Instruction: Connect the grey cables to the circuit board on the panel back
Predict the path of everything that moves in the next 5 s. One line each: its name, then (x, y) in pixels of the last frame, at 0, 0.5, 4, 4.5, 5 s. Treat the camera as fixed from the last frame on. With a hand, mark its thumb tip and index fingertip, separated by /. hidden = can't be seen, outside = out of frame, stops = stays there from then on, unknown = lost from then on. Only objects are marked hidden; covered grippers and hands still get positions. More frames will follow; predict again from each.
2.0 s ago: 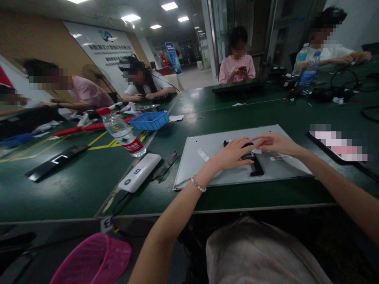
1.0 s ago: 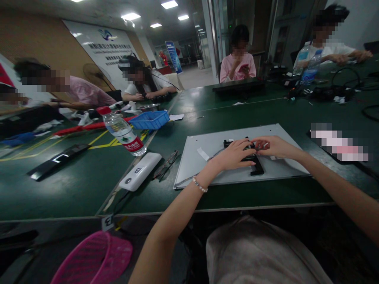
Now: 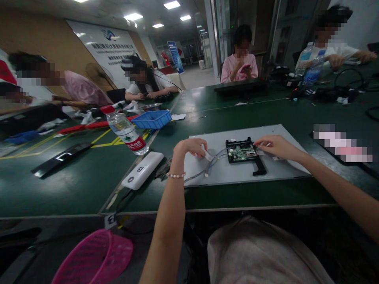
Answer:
white tape strip: (208, 156) (212, 158) (219, 163) stops
left hand: (206, 155)/(207, 151) (210, 156)/(212, 155) (222, 164)/(209, 162) stops

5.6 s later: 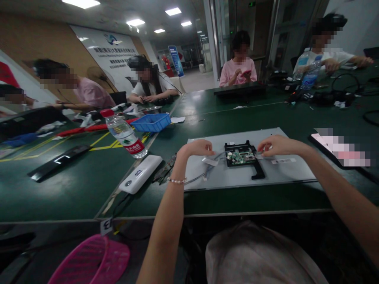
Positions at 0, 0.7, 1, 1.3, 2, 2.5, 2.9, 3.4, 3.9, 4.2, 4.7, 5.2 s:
white tape strip: (210, 162) (207, 154) (208, 153) (208, 153) (206, 156) (207, 155) hidden hidden hidden hidden hidden hidden
left hand: (214, 155)/(210, 154) (206, 155)/(207, 156) (205, 152)/(201, 155) (207, 147)/(202, 149) (205, 147)/(200, 149) (207, 140)/(203, 142) (229, 151)/(227, 136) (230, 166)/(233, 139) (230, 166)/(233, 140) (231, 166)/(233, 141) (231, 166)/(234, 141) (231, 166)/(235, 144)
right hand: (263, 155)/(258, 154) (274, 146)/(275, 146) (271, 139)/(269, 139) (264, 140)/(262, 141) (232, 144)/(230, 145) (255, 136)/(253, 137) (260, 135)/(255, 136) (261, 135)/(257, 135) (258, 138)/(256, 137) (258, 140)/(255, 139) (252, 137)/(249, 137) (247, 144)/(244, 144)

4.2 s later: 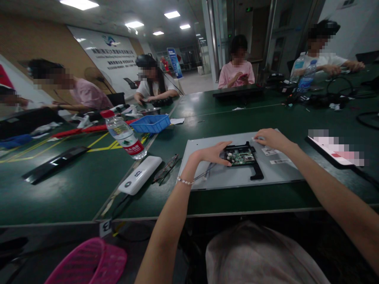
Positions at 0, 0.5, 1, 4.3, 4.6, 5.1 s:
right hand: (257, 141)/(254, 140) (251, 138)/(248, 138) (246, 144)/(243, 145) (262, 198)/(242, 179) (271, 146)/(266, 142) (274, 147)/(270, 148)

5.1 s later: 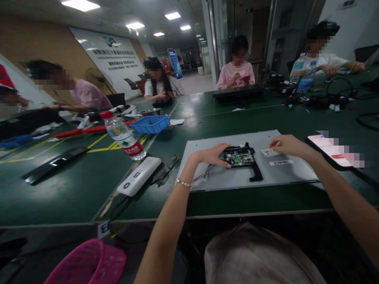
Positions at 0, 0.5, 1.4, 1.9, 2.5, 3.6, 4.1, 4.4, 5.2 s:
white tape strip: hidden hidden (209, 156) (209, 156) (212, 150) (206, 155) (216, 164) (219, 165) (216, 168)
left hand: (230, 168)/(233, 146) (230, 168)/(232, 144) (253, 167)/(259, 162) (254, 169)/(260, 161) (214, 155)/(221, 148) (207, 147)/(206, 148) (210, 155)/(212, 155) (209, 161)/(211, 161) (208, 162)/(209, 164)
right hand: (274, 149)/(270, 149) (275, 150)/(274, 149) (260, 159)/(258, 160) (259, 160)/(256, 158) (261, 150)/(257, 150) (235, 175)/(227, 168) (230, 183)/(221, 169) (225, 192)/(218, 175) (225, 195)/(218, 179)

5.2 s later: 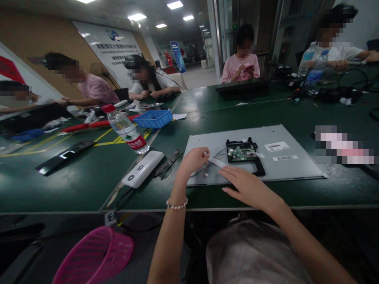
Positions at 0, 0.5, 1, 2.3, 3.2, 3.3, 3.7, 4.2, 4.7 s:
white tape strip: (217, 163) (215, 161) (213, 161) (216, 163) hidden hidden hidden (211, 158) (212, 154)
left hand: (209, 156)/(210, 158) (209, 156)/(211, 157) (206, 151)/(207, 148) (216, 167)/(213, 159) (222, 167)/(221, 156) (224, 169)/(224, 157) (224, 170)/(224, 161) (223, 169)/(227, 162) (223, 169)/(225, 158)
right hand: (226, 189)/(218, 173) (228, 186)/(217, 169) (225, 191)/(219, 172) (227, 190)/(219, 173) (256, 173)/(259, 175) (256, 173)/(259, 176) (268, 160)/(261, 155) (264, 166)/(258, 153) (275, 162)/(275, 151)

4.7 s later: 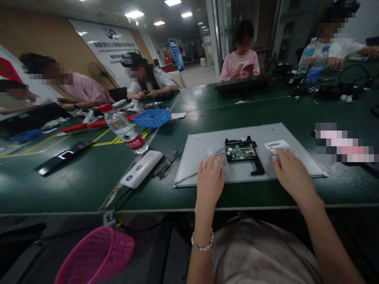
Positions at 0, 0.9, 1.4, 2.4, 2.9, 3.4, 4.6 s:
white tape strip: (210, 154) (211, 155) (204, 155) (204, 159) stops
left hand: (221, 169)/(224, 157) (213, 169)/(216, 160) (206, 167)/(205, 158) (233, 176)/(234, 159) (233, 175)/(234, 159) (239, 173)/(239, 157) (249, 174)/(244, 159)
right hand: (275, 161)/(275, 150) (270, 164)/(268, 153) (276, 162)/(268, 156) (245, 136)/(244, 136) (261, 135)/(257, 136) unknown

